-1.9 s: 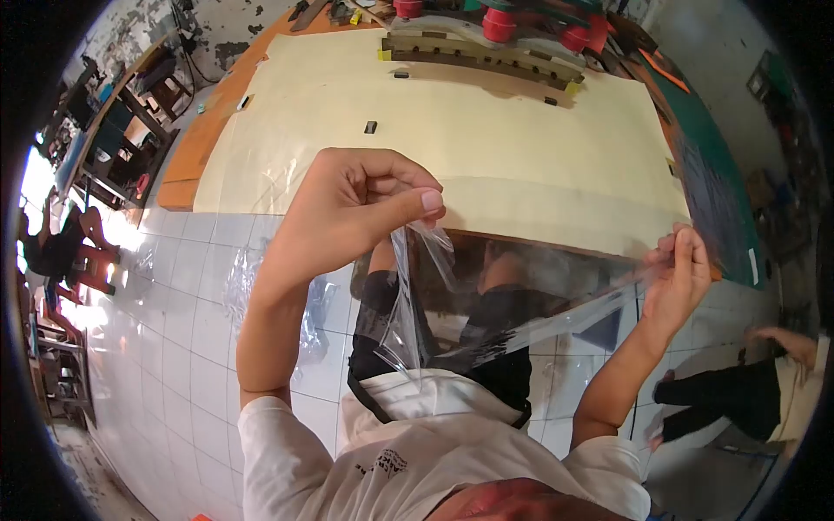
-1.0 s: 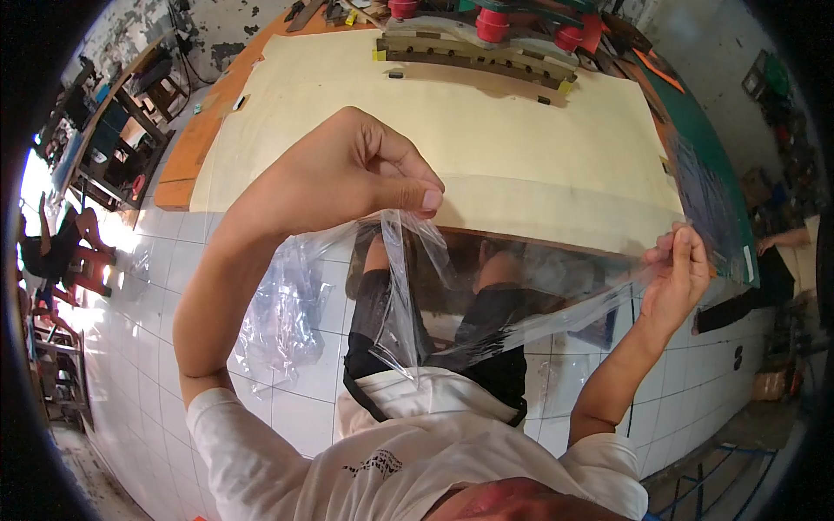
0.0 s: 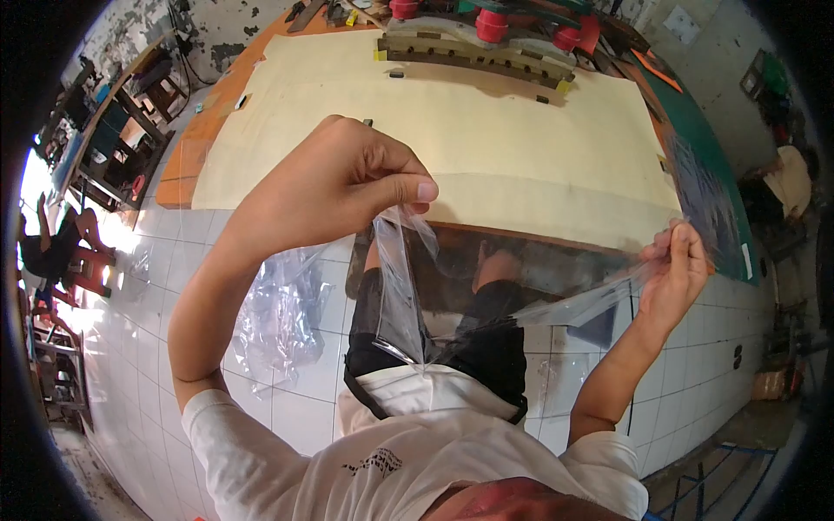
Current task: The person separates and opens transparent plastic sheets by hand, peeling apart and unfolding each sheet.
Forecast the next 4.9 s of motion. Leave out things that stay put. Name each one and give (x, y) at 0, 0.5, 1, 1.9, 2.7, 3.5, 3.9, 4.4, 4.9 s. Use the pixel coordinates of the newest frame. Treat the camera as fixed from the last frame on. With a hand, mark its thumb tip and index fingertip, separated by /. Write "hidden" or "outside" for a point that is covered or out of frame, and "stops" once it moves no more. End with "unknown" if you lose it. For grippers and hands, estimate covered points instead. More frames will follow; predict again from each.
clear plastic sheet: (511, 264) (528, 241) (536, 230) (576, 238) (555, 251) (551, 247) (575, 251) (581, 242) (576, 248)
left hand: (427, 193)/(416, 198) (425, 193)/(416, 188) (418, 178)/(412, 182) (393, 191)/(388, 191) (397, 192)/(388, 193) (429, 186)/(419, 184) (432, 193)/(427, 197) (428, 209)/(428, 204) (430, 229)/(430, 218)
right hand: (684, 227)/(671, 222) (728, 179)/(712, 172) (725, 139)/(714, 131) (707, 151)/(688, 143) (700, 167)/(682, 164) (716, 189)/(700, 183) (725, 180)/(711, 176) (733, 171)/(716, 165) (733, 171)/(718, 164)

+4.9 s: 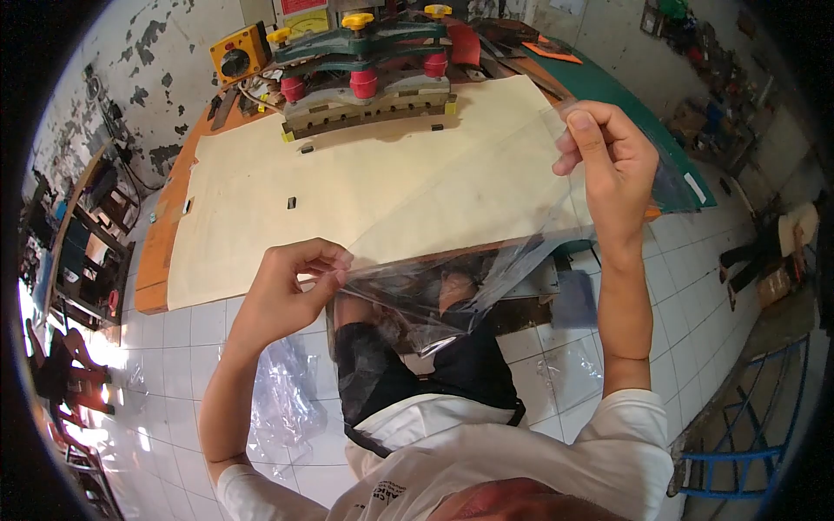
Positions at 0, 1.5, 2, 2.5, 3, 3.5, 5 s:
clear plastic sheet: (453, 247) (468, 249) (438, 270) (432, 271) (422, 271) (434, 260) (328, 264)
left hand: (345, 273)/(345, 265) (432, 96)/(413, 131) (463, 158)/(460, 137) (458, 176)/(456, 195) (448, 176)/(450, 187) (423, 234)/(422, 200) (177, 148)/(196, 168)
right hand: (576, 113)/(566, 115) (560, 120)/(547, 127) (507, 126)/(495, 134) (474, 147)/(470, 146) (463, 140)/(452, 146) (513, 101)/(505, 108) (584, 89)/(566, 97)

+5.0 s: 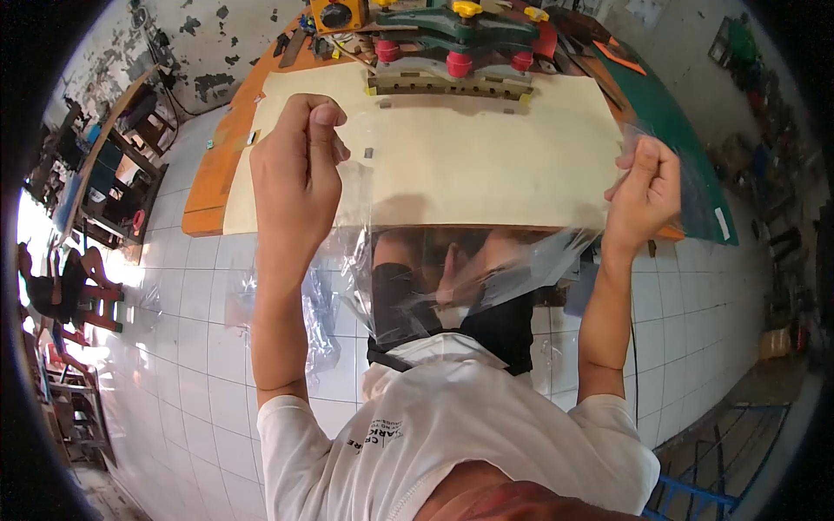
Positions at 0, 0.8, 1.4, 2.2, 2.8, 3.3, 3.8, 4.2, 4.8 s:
clear plastic sheet: (450, 228) (427, 185) (417, 196) (417, 196) (430, 195) (446, 159) (443, 160) (450, 154) (452, 167)
left hand: (329, 104)/(338, 124) (380, 107)/(372, 120) (382, 106)/(374, 126) (364, 110)/(344, 132) (400, 117)/(386, 131) (390, 113)/(385, 128) (383, 101)/(381, 120) (370, 98)/(368, 117) (368, 95)/(366, 115)
right hand: (651, 144)/(635, 142) (524, 119)/(524, 129) (526, 123)/(526, 129) (527, 119)/(526, 128) (534, 118)/(531, 124) (584, 112)/(576, 118) (580, 113)/(577, 118) (574, 109)/(568, 112) (568, 104)/(560, 112)

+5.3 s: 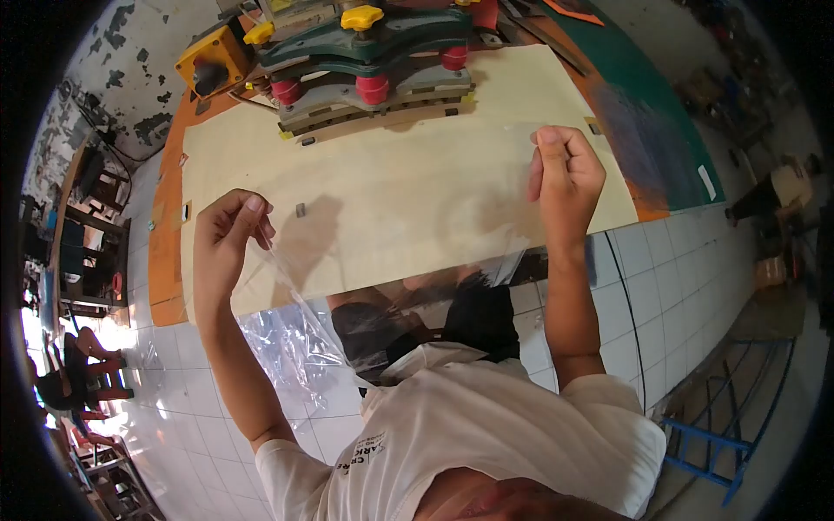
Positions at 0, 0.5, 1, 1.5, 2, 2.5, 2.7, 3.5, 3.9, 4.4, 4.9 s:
clear plastic sheet: (397, 247) (369, 237) (358, 218) (356, 217) stops
left hand: (259, 194)/(266, 213) (283, 156)/(284, 169) (300, 156)/(296, 168) (303, 159)/(291, 161) (302, 156)/(287, 165) (298, 157)/(285, 168) stops
right hand: (546, 130)/(533, 142) (483, 117)/(480, 126) (462, 119)/(464, 119) (458, 119)/(468, 123) stops

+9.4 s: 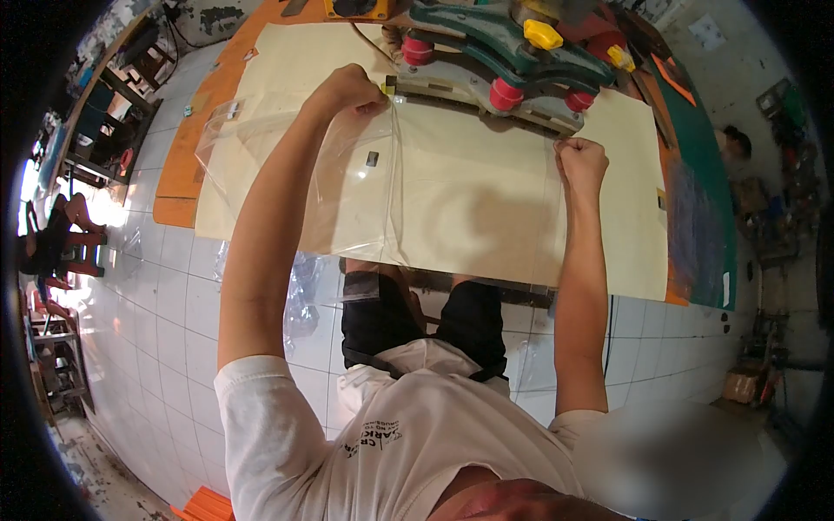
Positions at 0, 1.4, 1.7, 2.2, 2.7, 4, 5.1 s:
clear plastic sheet: (420, 186) (421, 185) (422, 185) (422, 183) (422, 182) (406, 166) (403, 169)
left hand: (380, 102)/(360, 107) (380, 100)/(359, 106) (382, 99)/(361, 106) (378, 100)/(360, 105) (388, 94)/(362, 93) (214, 163)/(215, 162) (205, 165)/(208, 159)
right hand: (559, 143)/(559, 150) (561, 143)/(562, 148) (561, 144)/(560, 145) (562, 144)/(561, 147) (559, 141)/(560, 145) (648, 248)/(645, 250) (649, 250)/(646, 252)

